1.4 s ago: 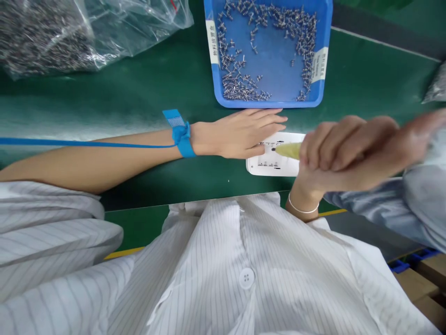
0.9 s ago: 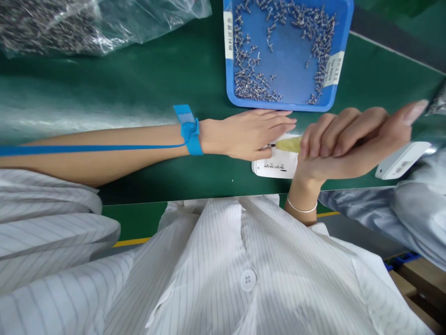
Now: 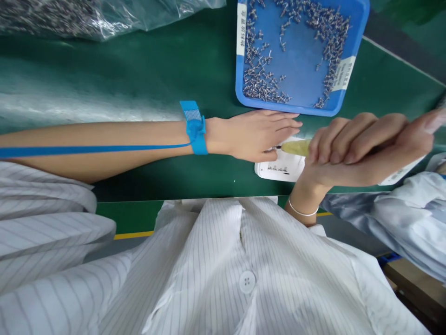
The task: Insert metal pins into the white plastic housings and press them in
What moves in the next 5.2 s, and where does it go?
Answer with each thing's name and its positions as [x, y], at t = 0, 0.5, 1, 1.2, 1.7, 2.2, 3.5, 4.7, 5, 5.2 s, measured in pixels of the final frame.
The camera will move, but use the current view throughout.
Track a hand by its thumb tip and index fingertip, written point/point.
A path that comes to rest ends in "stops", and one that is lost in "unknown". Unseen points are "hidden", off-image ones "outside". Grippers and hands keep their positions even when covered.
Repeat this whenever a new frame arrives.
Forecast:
white plastic housing: [283, 159] [283, 160] [286, 160] [285, 159] [287, 160] [301, 162] hidden hidden hidden hidden
white plastic housing: [402, 172] [402, 172] [402, 172] [402, 172] [402, 172] [402, 172] [402, 172] [298, 154] [285, 164] [281, 163]
yellow-handled pressing tool: [300, 147] [299, 146] [297, 147] [295, 153] [299, 151] [284, 163] [336, 120] hidden hidden hidden
right hand: [433, 145]/[315, 157] outside/[341, 161] [417, 113]/[338, 153] [403, 155]/[324, 183] [426, 123]/[344, 172] [284, 215]/[275, 198] [322, 65]/[312, 70] [302, 168]/[301, 160] [297, 167]/[292, 162] [296, 167]/[290, 163]

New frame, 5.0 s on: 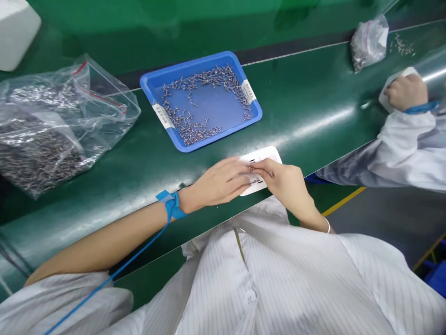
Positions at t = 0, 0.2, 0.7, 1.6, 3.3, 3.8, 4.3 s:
yellow-handled pressing tool: hidden hidden hidden [292, 186] hidden [242, 172] [239, 168]
left hand: [248, 187]/[251, 179] [251, 183]/[248, 154] unknown
right hand: [257, 169]/[253, 167] [255, 169]/[251, 168] [246, 173]/[248, 174] [247, 173]/[247, 171] [254, 176]/[250, 173] [268, 138]/[282, 175] [272, 118]/[269, 160]

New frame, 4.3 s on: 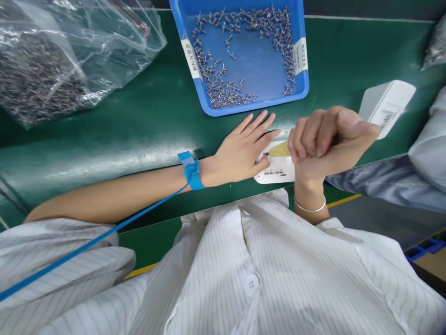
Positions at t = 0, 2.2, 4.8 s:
white plastic housing: [277, 162] [312, 205] outside
yellow-handled pressing tool: [283, 150] [314, 93] hidden
left hand: [275, 160]/[282, 134] [281, 207]/[313, 159] [274, 152]/[286, 110]
right hand: [370, 92]/[324, 149] [247, 83]/[240, 80] unknown

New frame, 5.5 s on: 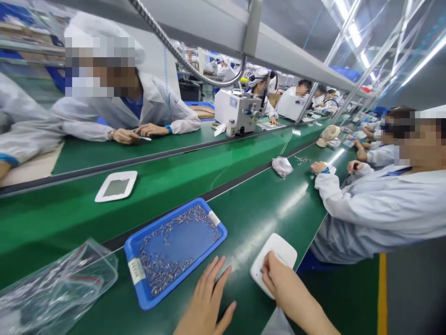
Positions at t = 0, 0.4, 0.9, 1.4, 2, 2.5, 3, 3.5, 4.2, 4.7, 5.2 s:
white plastic housing: [274, 262] [272, 263] [247, 288] [249, 283] [249, 282] [250, 281] [250, 283] [251, 282] [250, 283] [252, 286] [251, 291]
yellow-handled pressing tool: hidden hidden hidden hidden hidden hidden hidden hidden hidden [222, 303] [212, 300]
left hand: [228, 299]/[233, 267] [234, 303]/[234, 270] [233, 315]/[234, 271] [233, 327]/[231, 269] [235, 328]/[232, 270] [235, 327]/[233, 269] [236, 327]/[232, 269] [234, 327]/[231, 269] [232, 320]/[232, 270] [225, 302]/[227, 269] [229, 302]/[226, 266]
right hand: [268, 262]/[268, 267] [274, 262]/[278, 261] [229, 320]/[230, 314] [226, 306]/[232, 301] [223, 302]/[233, 304] [225, 303]/[228, 306] [223, 303]/[230, 305] [224, 303]/[231, 304] [226, 303]/[230, 303] [232, 263]/[232, 273] [225, 253]/[229, 272]

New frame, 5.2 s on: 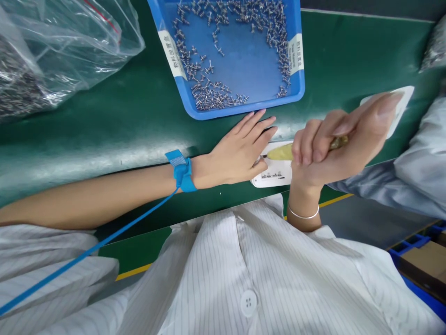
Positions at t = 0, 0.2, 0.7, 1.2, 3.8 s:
white plastic housing: [277, 165] [277, 165] [276, 165] [275, 164] [297, 173]
left hand: [269, 162]/[280, 131] [270, 162]/[282, 127] [270, 161]/[282, 126] [265, 159]/[281, 126] [282, 194]/[309, 153]
right hand: [392, 92]/[344, 135] [403, 99]/[347, 139] [405, 100]/[341, 140] [385, 97]/[337, 137] [313, 86]/[306, 107]

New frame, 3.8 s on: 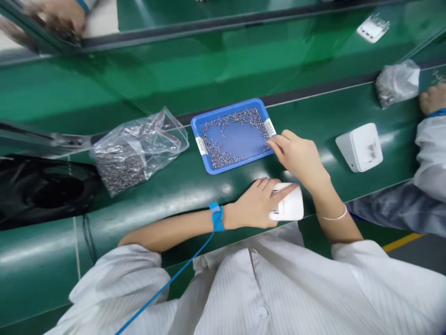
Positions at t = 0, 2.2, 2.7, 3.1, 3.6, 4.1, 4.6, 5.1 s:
white plastic housing: [286, 202] outside stops
left hand: [283, 223]/[295, 185] [169, 101]/[143, 70] [171, 93]/[160, 81] [176, 96]/[170, 87] [171, 96]/[169, 87] stops

